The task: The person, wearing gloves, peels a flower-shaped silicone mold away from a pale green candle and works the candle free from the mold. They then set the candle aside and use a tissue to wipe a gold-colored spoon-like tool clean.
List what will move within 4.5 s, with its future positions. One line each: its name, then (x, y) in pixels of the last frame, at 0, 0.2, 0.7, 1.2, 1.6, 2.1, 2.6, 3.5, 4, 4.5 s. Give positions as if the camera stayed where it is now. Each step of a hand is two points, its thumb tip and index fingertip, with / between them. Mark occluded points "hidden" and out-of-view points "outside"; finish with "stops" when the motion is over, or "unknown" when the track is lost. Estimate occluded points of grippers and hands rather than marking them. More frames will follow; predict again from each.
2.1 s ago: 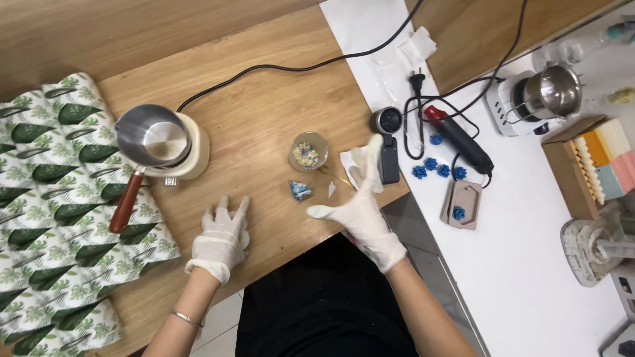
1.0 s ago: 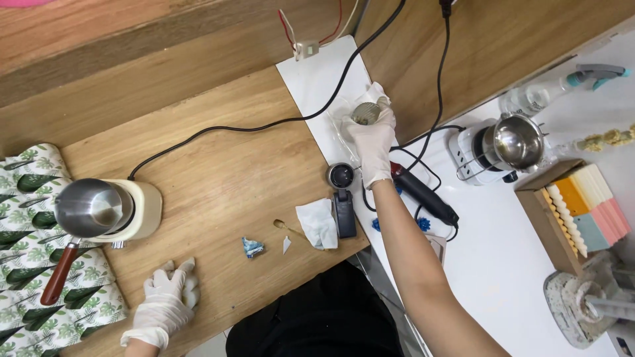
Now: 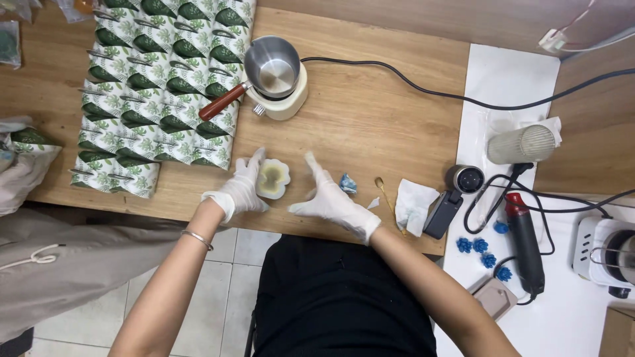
flower-shaped silicone mold with candle: (272, 178) (272, 177) (272, 177) (286, 179) (329, 192) (411, 168) (485, 65) (480, 71) (477, 60) (489, 71)
left hand: (266, 211)/(261, 147) (261, 204)/(261, 147) (260, 192)/(264, 153) (269, 191)/(284, 153) (318, 211)/(340, 167) (423, 142)/(426, 142) (485, 19)/(507, 45) (493, 33)/(494, 54) (497, 22)/(480, 36) (441, 110)/(441, 93)
right hand: (294, 207)/(313, 148) (275, 209)/(293, 150) (260, 195)/(286, 150) (278, 196)/(303, 157) (319, 210)/(346, 172) (418, 196)/(449, 155) (466, 235)/(469, 215) (457, 252)/(463, 235) (465, 245)/(472, 229) (420, 221)/(420, 212)

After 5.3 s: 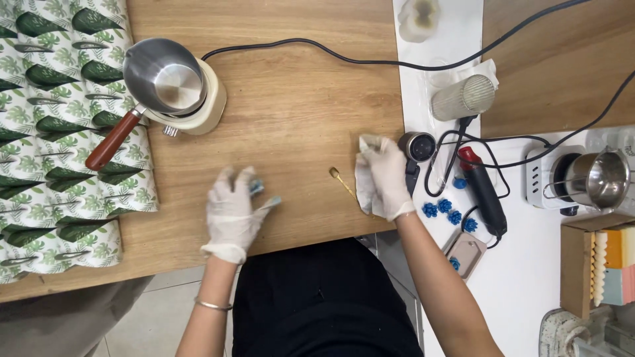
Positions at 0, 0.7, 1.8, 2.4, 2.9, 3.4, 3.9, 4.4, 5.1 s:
small white triangular scrap: (363, 145) (320, 66) (242, 109) (240, 82) (248, 65) (284, 103) (284, 103) (284, 103) (288, 110)
left hand: (270, 199)/(249, 173) (201, 189)/(192, 187) (203, 181)/(193, 186) (202, 180)/(192, 184) (199, 185)/(186, 183) (303, 164)/(291, 143) (348, 185)/(340, 181) (345, 189)/(342, 182) (296, 224)/(299, 194)
right hand: (363, 147)/(362, 141) (314, 63)/(320, 68) (235, 106)/(241, 105) (229, 80)/(241, 83) (243, 68)/(241, 69) (312, 103)/(268, 99) (360, 136)/(318, 117) (352, 133)/(303, 126) (286, 102)/(280, 87)

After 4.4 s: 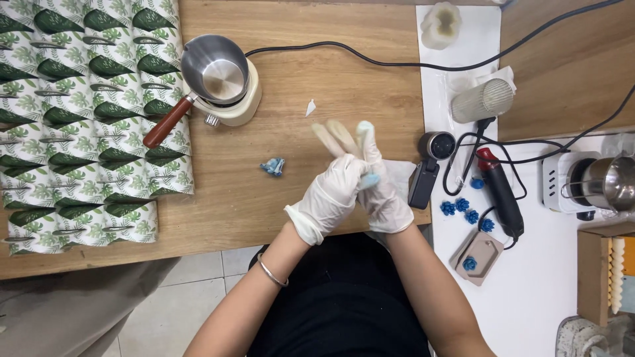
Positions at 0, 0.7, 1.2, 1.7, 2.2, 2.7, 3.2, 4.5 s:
small white triangular scrap: (311, 107) (308, 114) (310, 55) (285, 38) (271, 44) (264, 79) (267, 129) (300, 144)
left hand: (367, 179)/(366, 172) (317, 215)/(320, 187) (214, 187)/(212, 179) (219, 187)/(216, 179) (221, 185)/(219, 181) (221, 186)/(218, 180) (221, 185)/(216, 180) (221, 189)/(217, 185)
right hand: (376, 127)/(330, 121) (309, 104)/(305, 90) (304, 48)/(311, 52) (278, 35)/(289, 36) (264, 40)/(273, 39) (253, 76)/(248, 72) (261, 123)/(266, 118) (295, 141)/(299, 139)

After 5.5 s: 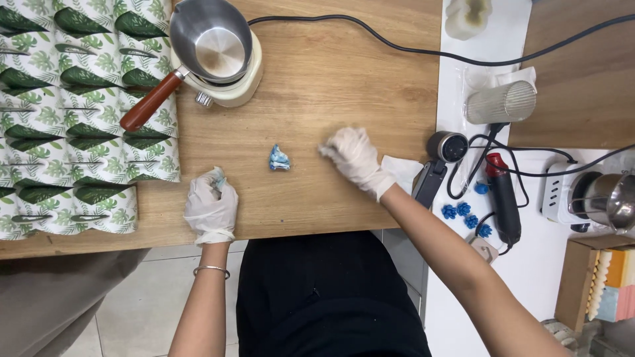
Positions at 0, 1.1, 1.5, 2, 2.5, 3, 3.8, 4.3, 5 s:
small white triangular scrap: (322, 150) (392, 154) (405, 141) (418, 127) (430, 116) (433, 106) (420, 101) (418, 103) (430, 133)
gold spoon: (375, 181) (375, 181) (388, 187) (396, 190) (381, 184) (351, 190) (344, 186) (340, 185) (351, 184)
left hand: (224, 182)/(217, 175) (298, 190)/(302, 179) (385, 173)/(389, 168) (379, 176)/(387, 171) (366, 179)/(364, 181) (340, 202)/(345, 194) (333, 202)/(337, 195) (330, 203)/(330, 198) (342, 202)/(342, 196)
right hand: (325, 141)/(336, 142) (386, 160)/(392, 157) (465, 218)/(469, 216) (454, 180)/(455, 173) (430, 114)/(426, 118) (436, 104)/(432, 109) (421, 101)/(420, 105) (422, 97)/(423, 98) (432, 133)/(431, 133)

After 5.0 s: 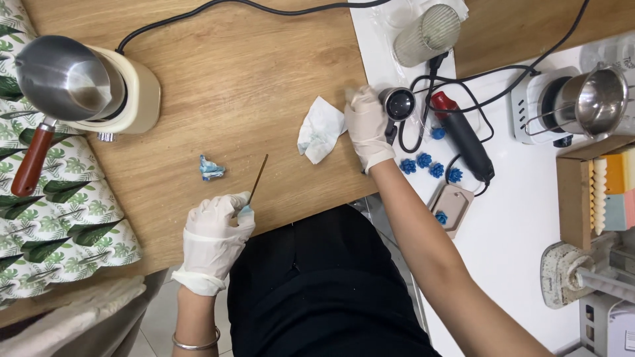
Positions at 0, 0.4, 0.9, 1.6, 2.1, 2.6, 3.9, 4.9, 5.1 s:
small white triangular scrap: (348, 94) (353, 77) (275, 186) (177, 175) (199, 199) (247, 182) (290, 148) (279, 150) (274, 155)
gold spoon: (254, 185) (253, 192) (198, 206) (108, 219) (149, 178) (199, 153) (242, 157) (227, 170) (228, 172)
left hand: (246, 209)/(244, 203) (242, 214)/(241, 207) (197, 231)/(192, 222) (129, 217)/(124, 210) (164, 185)/(170, 177) (214, 161)/(217, 155) (263, 143)/(255, 138) (245, 156)/(238, 150) (245, 157)/(240, 153)
right hand: (349, 94)/(349, 94) (354, 80)/(356, 79) (283, 184)/(280, 177) (184, 183)/(182, 175) (211, 198)/(200, 189) (255, 182)/(246, 177) (295, 156)/(294, 151) (282, 161)/(282, 154) (278, 165)/(280, 159)

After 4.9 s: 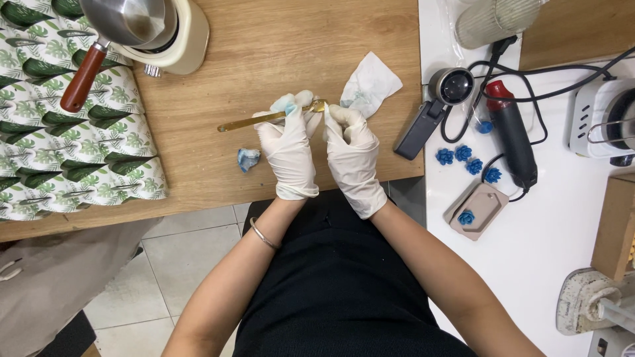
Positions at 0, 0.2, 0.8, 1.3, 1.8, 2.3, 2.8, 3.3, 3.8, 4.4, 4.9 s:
small white triangular scrap: (326, 107) (321, 111) (322, 109) (306, 115) (321, 106) (316, 111) (313, 111) (311, 112) (329, 105) (313, 121) (309, 130)
gold spoon: (273, 116) (274, 118) (274, 123) (271, 118) (271, 122) (269, 123) (269, 122) (267, 122) (265, 106) (285, 93) (295, 85)
left hand: (293, 105)/(287, 99) (293, 106)/(288, 102) (293, 108)/(285, 106) (292, 108)/(286, 103) (290, 107)/(278, 101) (291, 109)/(281, 104) (290, 110)/(282, 104) (287, 108)/(282, 103) (282, 102)/(276, 91) (286, 90)/(310, 77) (308, 95)/(322, 93)
right hand: (328, 120)/(329, 113) (323, 122)/(326, 116) (321, 122)/(321, 115) (312, 123)/(311, 119) (323, 117)/(324, 108) (317, 120)/(317, 114) (317, 121)/(317, 112) (317, 121)/(317, 113) (325, 120)/(324, 108) (322, 123)/(323, 113) (326, 127)/(313, 126)

